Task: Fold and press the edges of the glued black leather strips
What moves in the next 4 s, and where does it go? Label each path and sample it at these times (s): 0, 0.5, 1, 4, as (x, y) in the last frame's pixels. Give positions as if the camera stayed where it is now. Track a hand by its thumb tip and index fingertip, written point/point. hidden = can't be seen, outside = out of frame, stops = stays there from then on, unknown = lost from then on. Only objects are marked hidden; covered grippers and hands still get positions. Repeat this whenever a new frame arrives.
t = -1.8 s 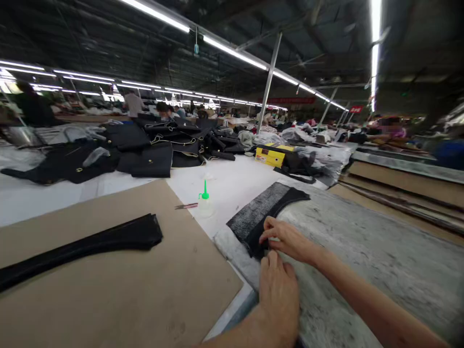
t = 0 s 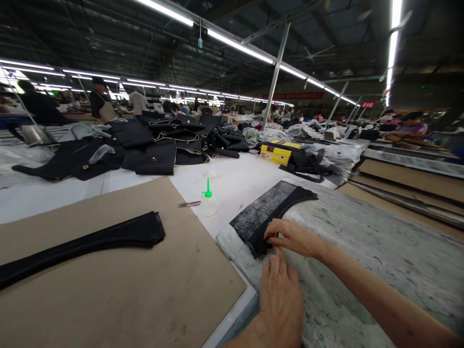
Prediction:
curved black leather strip: (278, 211) (278, 211) (277, 211) (185, 303)
left hand: (291, 279)/(286, 268) (286, 277)/(282, 267) (294, 285)/(284, 269) (76, 309)/(97, 332)
right hand: (267, 241)/(266, 244) (268, 247)/(269, 252) (269, 245)/(271, 253) outside

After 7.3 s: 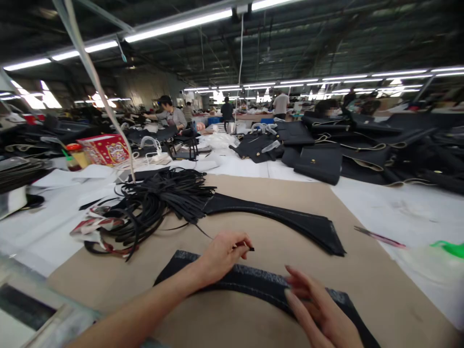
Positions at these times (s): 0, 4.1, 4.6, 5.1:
curved black leather strip: (250, 281) (250, 285) (248, 283) (236, 283)
thin black reinforcing tape: (205, 234) (238, 269) (237, 269) (248, 271)
right hand: (286, 290)/(282, 272) (348, 289)/(358, 308) (345, 286)/(356, 308) unknown

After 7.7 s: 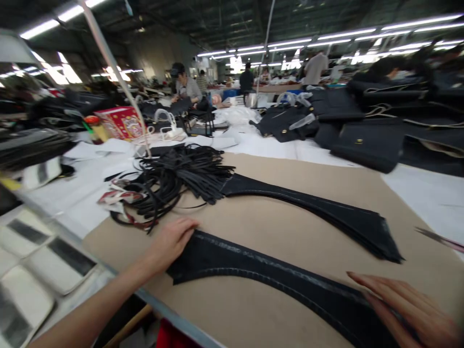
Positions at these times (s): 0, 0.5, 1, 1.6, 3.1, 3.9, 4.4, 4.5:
curved black leather strip: (250, 265) (262, 269) (265, 266) (261, 265) (243, 263) (253, 267) (257, 268) (257, 268)
thin black reinforcing tape: (257, 254) (268, 258) (267, 258) (264, 256) hidden hidden hidden hidden
left hand: (189, 231)/(196, 229) (191, 236)/(195, 235) (193, 233)/(199, 238) (193, 240)/(196, 242) (204, 254)/(222, 249) (220, 259)/(236, 257) (225, 258)/(245, 255) (227, 257)/(246, 257)
right hand: (364, 297)/(346, 274) (224, 243)/(223, 243) (223, 242)/(217, 242) (220, 248)/(212, 251) (253, 259)/(242, 260) (266, 261)/(249, 246) (278, 271)/(267, 270) (277, 273)/(267, 269)

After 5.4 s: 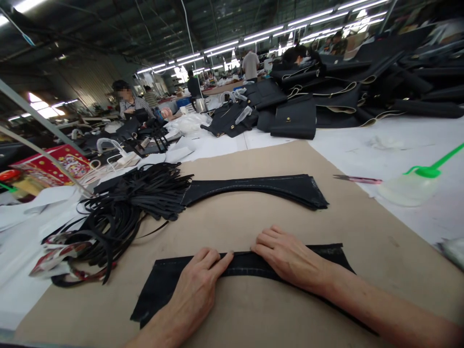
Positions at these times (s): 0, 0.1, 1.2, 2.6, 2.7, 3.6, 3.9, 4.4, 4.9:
curved black leather strip: (238, 263) (238, 263) (232, 260) (234, 260) (233, 259) (232, 260) (228, 261) (241, 257) (234, 259)
left hand: (214, 269)/(233, 253) (216, 268)/(236, 253) (241, 270)/(260, 253) (278, 262)/(290, 250) (278, 263)/(293, 250) (294, 267)/(305, 255) (307, 273)/(312, 254) (190, 270)/(197, 259) (159, 276)/(157, 272)
right hand: (260, 254)/(258, 259) (264, 254)/(260, 258) (289, 254)/(285, 258) (325, 252)/(310, 250) (332, 255)/(317, 254) (376, 266)/(338, 251) (358, 273)/(322, 254) unknown

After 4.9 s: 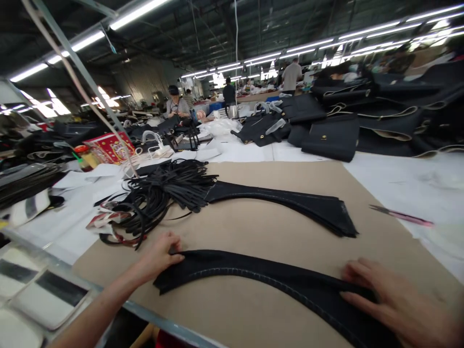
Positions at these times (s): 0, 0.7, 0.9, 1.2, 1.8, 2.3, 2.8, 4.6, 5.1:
curved black leather strip: (243, 264) (259, 197) (258, 198) (257, 195) (267, 193) stops
left hand: (182, 256)/(180, 252) (219, 183)/(219, 176) (219, 183)/(220, 176) unknown
right hand: (345, 289)/(349, 285) (356, 201)/(348, 192) (343, 197)/(333, 186) (377, 222)/(366, 207) unknown

